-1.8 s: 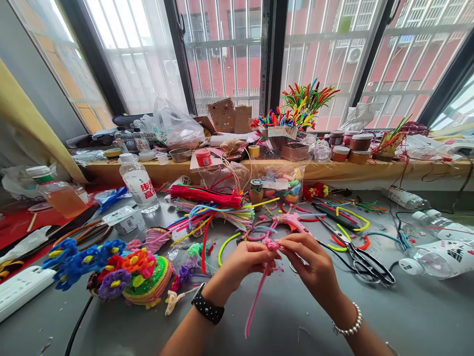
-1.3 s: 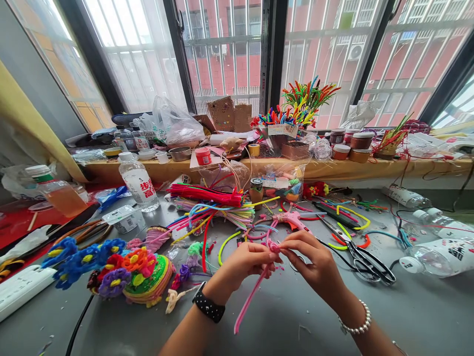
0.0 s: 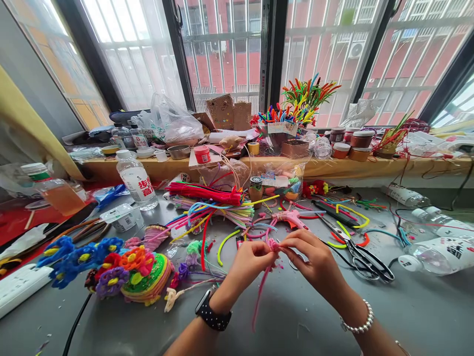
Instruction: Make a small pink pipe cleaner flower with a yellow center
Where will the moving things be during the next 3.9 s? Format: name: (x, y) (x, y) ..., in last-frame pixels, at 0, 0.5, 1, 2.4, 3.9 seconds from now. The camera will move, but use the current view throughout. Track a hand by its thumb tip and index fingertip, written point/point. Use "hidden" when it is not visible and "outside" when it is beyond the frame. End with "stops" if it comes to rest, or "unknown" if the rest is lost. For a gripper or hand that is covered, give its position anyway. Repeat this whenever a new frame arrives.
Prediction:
left hand: (282, 253)/(273, 264) (283, 247)/(283, 256) (282, 248)/(279, 256) (283, 250)/(280, 235) (280, 247)/(273, 243)

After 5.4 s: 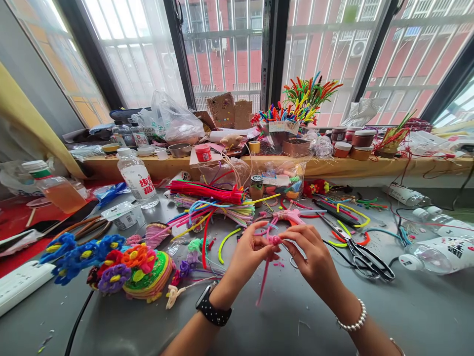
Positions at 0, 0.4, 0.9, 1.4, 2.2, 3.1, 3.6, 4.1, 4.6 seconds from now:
pink pipe cleaner flower with stem: (273, 240) (273, 245) (274, 242) (275, 241) (277, 251) (276, 240) (280, 242) (280, 237) (280, 244)
left hand: (282, 245)/(269, 224) (282, 249)/(271, 225) (286, 248)/(273, 227) (283, 246)/(272, 226) (285, 254)/(283, 252) (282, 247)/(278, 230) (280, 246)/(276, 223) (283, 246)/(283, 235) (282, 249)/(283, 243)
right hand: (287, 242)/(279, 238) (285, 245)/(279, 244) (288, 245)/(281, 243) (286, 244)/(280, 240) (284, 251)/(282, 252) (288, 249)/(283, 241) (291, 240)/(289, 249) (290, 240)/(289, 242) (306, 242)/(284, 228)

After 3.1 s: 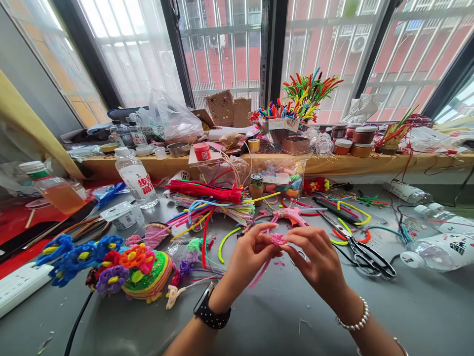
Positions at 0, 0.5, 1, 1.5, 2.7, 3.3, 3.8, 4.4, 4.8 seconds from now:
pink pipe cleaner flower with stem: (276, 239) (280, 241) (280, 236) (280, 243) (269, 246) (262, 210) (283, 192) (267, 205) (281, 194)
left hand: (282, 246)/(278, 229) (280, 245)/(276, 222) (283, 245)/(283, 234) (282, 248)/(283, 242) (270, 252)/(277, 253) (251, 222)/(259, 211) (270, 245)/(274, 246) (240, 225)/(243, 226) (243, 232)/(245, 227)
right hand: (288, 248)/(283, 240) (291, 239)/(289, 248) (290, 239)/(289, 241) (307, 241)/(284, 227) (294, 238)/(289, 236) (293, 234)/(290, 238) (297, 228)/(294, 233) (295, 230)/(293, 234) (298, 225)/(296, 228)

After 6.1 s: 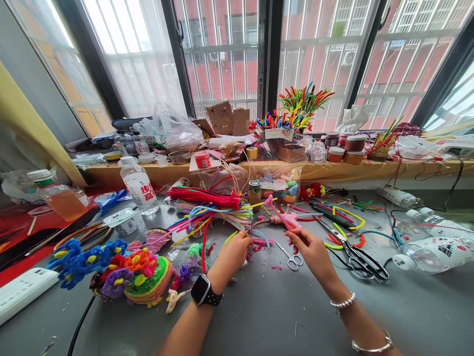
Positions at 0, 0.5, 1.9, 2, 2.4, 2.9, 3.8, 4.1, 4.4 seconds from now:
pink pipe cleaner flower with stem: (270, 202) (268, 201) (267, 205) (267, 204) (254, 218) (247, 220) (242, 218) stops
small silver scissors: (290, 258) (290, 258) (290, 258) (290, 258) (290, 258) (288, 257) (283, 237) (274, 245) (271, 250)
left hand: (246, 247)/(253, 248) (257, 255)/(269, 254) (274, 277)/(280, 272) (267, 260)/(268, 263) (262, 234)/(263, 237) (252, 226)/(257, 227) (250, 226)/(255, 223) stops
right hand: (288, 233)/(287, 238) (289, 233)/(286, 236) (287, 234)/(285, 244) (285, 236)/(281, 241) (263, 259)/(259, 274) (291, 255)/(293, 256) (281, 244)/(278, 247) (267, 253)/(263, 261) (262, 263)/(261, 273)

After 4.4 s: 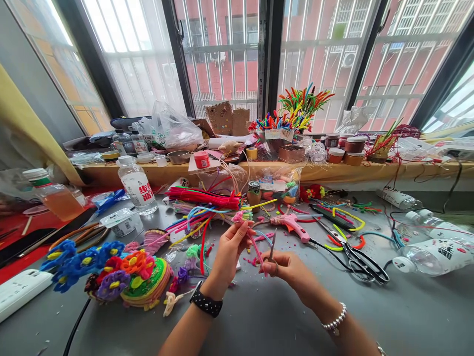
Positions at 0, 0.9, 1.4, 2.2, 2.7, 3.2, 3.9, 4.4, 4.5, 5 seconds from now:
pink pipe cleaner flower with stem: (239, 219) (228, 215) (233, 212) (242, 203) (246, 207) (239, 206) (233, 205) (233, 205) (237, 205) (246, 207)
small silver scissors: (271, 253) (276, 246) (269, 248) (271, 254) (263, 274) (261, 274) (262, 270) (263, 261) (261, 268) (260, 271)
left hand: (248, 226)/(251, 223) (259, 233)/(260, 235) (261, 234)/(261, 237) (252, 229)/(253, 235) (256, 230)/(257, 236) (251, 228)/(253, 234) (244, 225)/(249, 223) (244, 226)/(248, 225) (248, 227)/(251, 228) (254, 230)/(257, 234)
right hand: (262, 265)/(261, 275) (267, 252)/(265, 263) (265, 256)/(266, 266) (274, 267)/(261, 288) (266, 291)/(256, 311) (262, 286)/(263, 311) (254, 280)/(271, 301) (260, 277)/(259, 294) (263, 284)/(258, 297) (268, 292)/(258, 310)

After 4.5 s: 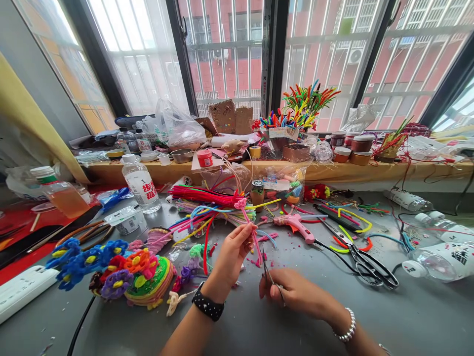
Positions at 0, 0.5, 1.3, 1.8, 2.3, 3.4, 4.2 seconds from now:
pink pipe cleaner flower with stem: (241, 205) (249, 207) (245, 206) (240, 205) (249, 207) (247, 206) (259, 212)
small silver scissors: (267, 271) (267, 275) (267, 274) (268, 270) (269, 271) (268, 266) (277, 277)
left hand: (252, 227)/(255, 228) (258, 231)/(261, 235) (255, 229)/(259, 231) (252, 227)/(255, 228) (258, 232)/(261, 235) (259, 231)/(262, 232) (269, 238)/(271, 239)
right hand: (267, 286)/(262, 299) (274, 295)/(262, 312) (268, 284)/(267, 312) (264, 278)/(272, 305) (273, 288)/(265, 304) (270, 276)/(266, 301) (282, 290)/(276, 309)

